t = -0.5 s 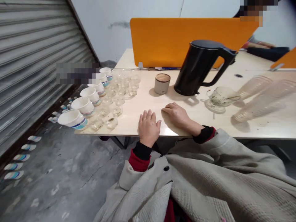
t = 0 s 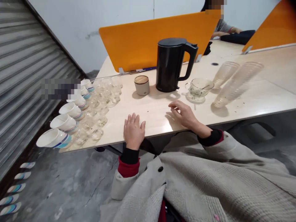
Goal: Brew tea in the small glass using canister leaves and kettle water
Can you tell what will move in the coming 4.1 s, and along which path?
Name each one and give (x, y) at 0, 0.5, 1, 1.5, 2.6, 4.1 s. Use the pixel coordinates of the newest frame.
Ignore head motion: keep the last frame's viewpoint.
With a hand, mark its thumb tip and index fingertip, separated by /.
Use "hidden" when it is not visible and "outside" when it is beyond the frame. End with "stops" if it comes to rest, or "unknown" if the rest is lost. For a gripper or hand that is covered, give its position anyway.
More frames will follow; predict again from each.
clear plastic cup: (251, 70) (251, 70) (251, 70) (253, 72) (140, 121) (145, 116)
left hand: (143, 122)/(139, 116) (143, 121)/(139, 115) (143, 121)/(139, 116) (143, 121)/(139, 116) (145, 118)/(133, 109) (152, 114)/(140, 106)
right hand: (171, 109)/(168, 108) (236, 88)/(246, 77) (233, 89)/(230, 91) (253, 79)/(248, 82) (154, 113)/(146, 105) (146, 104)/(147, 106)

